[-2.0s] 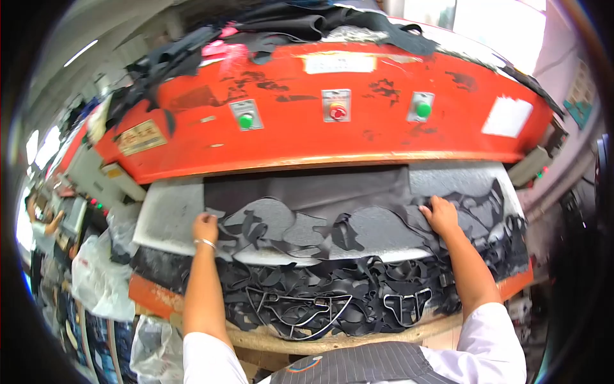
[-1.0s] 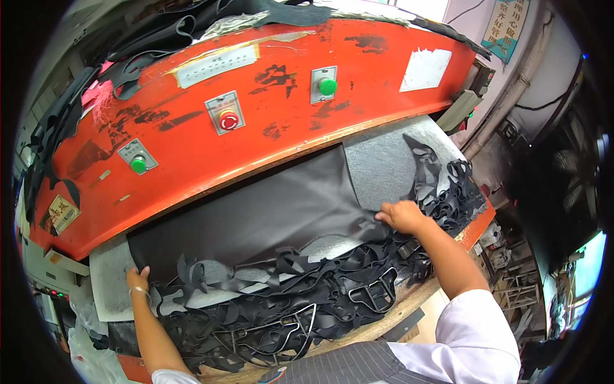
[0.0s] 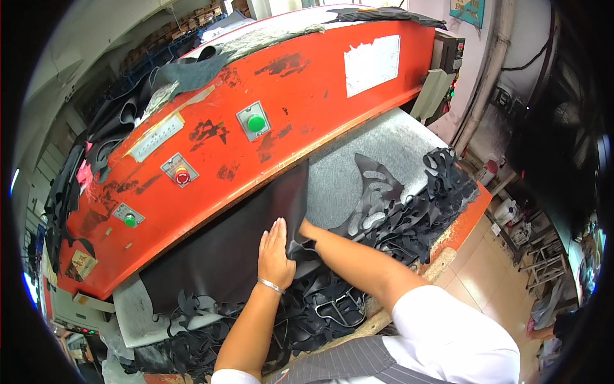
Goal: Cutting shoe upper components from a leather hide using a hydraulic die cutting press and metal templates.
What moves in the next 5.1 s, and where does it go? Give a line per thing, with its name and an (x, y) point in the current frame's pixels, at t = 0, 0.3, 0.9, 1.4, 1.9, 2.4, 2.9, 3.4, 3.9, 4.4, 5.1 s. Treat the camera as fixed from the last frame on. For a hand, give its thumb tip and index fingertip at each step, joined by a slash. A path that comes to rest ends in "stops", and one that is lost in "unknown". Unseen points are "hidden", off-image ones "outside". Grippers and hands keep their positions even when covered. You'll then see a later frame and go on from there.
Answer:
black leather hide: (235, 250) (246, 231) (268, 230) (271, 237) (278, 232) (270, 244) stops
large crescent-shaped metal cutting die: (273, 348) (273, 348) (273, 348) (273, 348) (273, 348) (273, 348) (273, 348) (260, 359) (193, 291) (199, 281) (188, 299)
left hand: (283, 251)/(281, 219) (285, 256)/(285, 222) (323, 256)/(320, 229) (234, 275)/(217, 259) (261, 256)/(242, 240) (236, 335)/(214, 327) (243, 366)/(225, 357) (187, 307)/(183, 297) (190, 305)/(185, 298) (181, 293)/(174, 287) (169, 301)/(166, 297)
right hand: (285, 220)/(278, 223) (321, 186)/(326, 182) (382, 164)/(393, 158) (361, 159)/(371, 153) (332, 173)/(333, 152) (374, 333)/(344, 316) (326, 365)/(305, 342) (268, 383)/(266, 363) (201, 316)/(191, 298) (221, 296)/(214, 274) (214, 296)/(211, 270)

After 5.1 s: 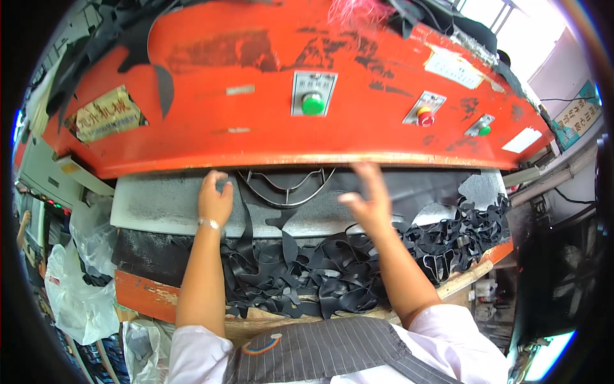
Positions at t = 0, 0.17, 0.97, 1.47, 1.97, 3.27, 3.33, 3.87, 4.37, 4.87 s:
large crescent-shaped metal cutting die: (286, 184) (286, 184) (286, 184) (286, 184) (300, 152) (325, 155) (326, 152) (322, 160) hidden hidden
sliding press table with white cutting board: (317, 235) (317, 235) (319, 200) (318, 230) (318, 230) (318, 230) (318, 230) (318, 230) (318, 230) (344, 223)
left hand: (236, 179)/(233, 172) (287, 185)/(282, 186) (288, 300)/(279, 302) (278, 233)/(272, 230) (267, 219)/(264, 204) (266, 174)/(262, 172) (267, 173)/(262, 169) (267, 178)/(261, 174) (342, 193)/(324, 196) (315, 328)/(307, 327)
right hand: (352, 197)/(366, 167) (505, 171)/(499, 160) (367, 306)/(370, 289) (309, 208)/(293, 200) (293, 123)/(290, 116) (361, 180)/(369, 155) (362, 179)/(369, 153) (361, 183)/(369, 161) (527, 174)/(522, 162) (366, 335)/(367, 320)

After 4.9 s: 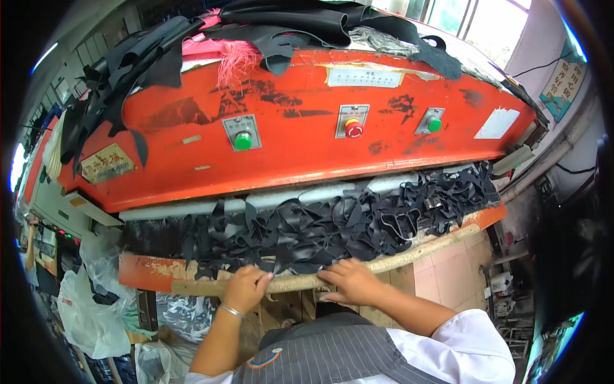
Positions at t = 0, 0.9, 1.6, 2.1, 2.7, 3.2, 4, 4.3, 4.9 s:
large crescent-shaped metal cutting die: hidden (287, 155) (319, 145) (355, 156) (354, 158) (357, 160) (358, 165) (358, 162) hidden
sliding press table with white cutting board: (317, 209) (327, 227) stops
curved black cut leather pieces: hidden hidden (303, 160) (325, 177) (326, 234) (283, 238) stops
left hand: (271, 276)/(265, 278) (260, 150)/(256, 147) (292, 186)/(281, 176) (335, 171)/(330, 162) (290, 223)/(306, 225) (317, 183)/(305, 176) (327, 173)/(325, 166) (329, 171)/(325, 164) (261, 121)/(254, 136)
right hand: (328, 293)/(323, 273) (265, 229)/(268, 223) (294, 149)/(296, 140) (366, 163)/(351, 137) (388, 172)/(367, 146) (369, 173)/(353, 142) (380, 178)/(385, 165) (380, 177)/(386, 161) (440, 97)/(461, 89)

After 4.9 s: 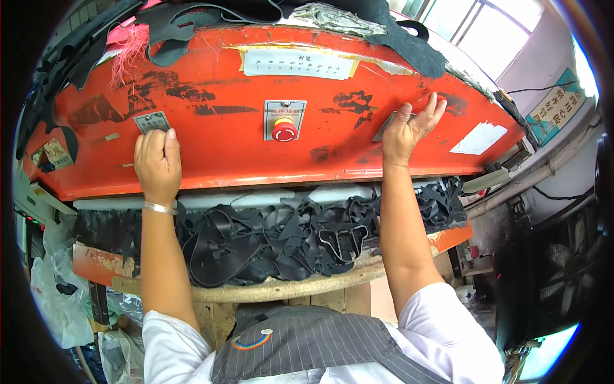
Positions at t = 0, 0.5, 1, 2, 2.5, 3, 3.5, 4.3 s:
large crescent-shaped metal cutting die: hidden hidden (307, 167) (330, 150) (330, 152) (332, 150) (333, 153) hidden
sliding press table with white cutting board: (278, 213) (284, 220) (286, 216) (300, 213) stops
left hand: (170, 130)/(165, 146) (304, 306)/(290, 285) (297, 295)/(284, 279) (288, 173)/(280, 159) (284, 169)/(281, 164) (287, 167)/(284, 162) (289, 172)/(287, 166) (207, 185)/(197, 204)
right hand: (404, 106)/(434, 99) (325, 296)/(321, 281) (332, 267)/(324, 257) (354, 138)/(355, 136) (371, 169)/(368, 152) (372, 172)/(369, 161) (375, 176)/(372, 165) (351, 202)/(359, 199)

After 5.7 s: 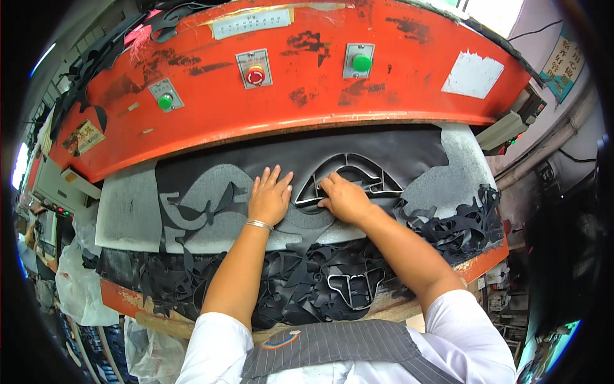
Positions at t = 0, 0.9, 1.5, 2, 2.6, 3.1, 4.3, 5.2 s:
large crescent-shaped metal cutting die: (347, 180) (328, 237) (284, 174) (283, 159) (285, 160) (284, 169) hidden hidden
sliding press table with white cutting board: (302, 245) (302, 245) (302, 245) (302, 245) (302, 245) (302, 245) (302, 245) (289, 241)
left hand: (289, 190)/(289, 174) (323, 255)/(341, 215) (250, 189)/(245, 175) (258, 190)/(252, 174) (271, 184)/(254, 167) (261, 190)/(242, 167) (158, 235)/(157, 243) (295, 337)/(283, 328)
right hand: (322, 205)/(325, 189) (367, 278)/(353, 251) (326, 202)/(308, 177) (323, 177)/(304, 156) (313, 177)/(322, 151) (331, 185)/(349, 151) (394, 190)/(397, 192) (320, 341)/(316, 325)

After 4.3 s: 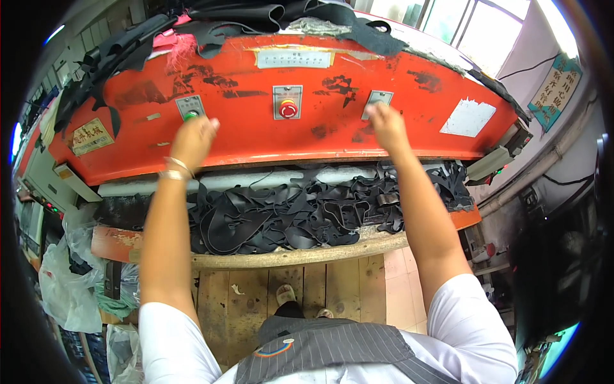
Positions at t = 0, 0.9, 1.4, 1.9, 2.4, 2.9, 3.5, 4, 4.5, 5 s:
large crescent-shaped metal cutting die: hidden hidden (295, 128) (309, 125) (290, 162) (295, 185) (283, 205) (351, 186) (415, 143) (322, 124)
sliding press table with white cutting board: (288, 197) (291, 196) (313, 192) stops
curved black cut leather pieces: hidden hidden hidden (311, 141) (293, 161) (298, 187) (284, 214) (284, 201) (231, 188) (268, 216)
left hand: (216, 123)/(207, 136) (295, 256)/(284, 251) (258, 144)/(250, 130) (277, 137)/(299, 151) (297, 165)/(290, 162) (293, 192)/(281, 169) (290, 210)/(281, 200) (286, 219)/(277, 213) (227, 209)/(216, 202) (273, 145)/(266, 136)
right hand: (366, 109)/(369, 118) (319, 263)/(314, 251) (283, 146)/(286, 143) (331, 158)/(331, 149) (307, 172)/(302, 158) (312, 220)/(294, 187) (306, 230)/(305, 196) (360, 213)/(372, 190) (407, 164)/(415, 157) (335, 138)/(341, 127)

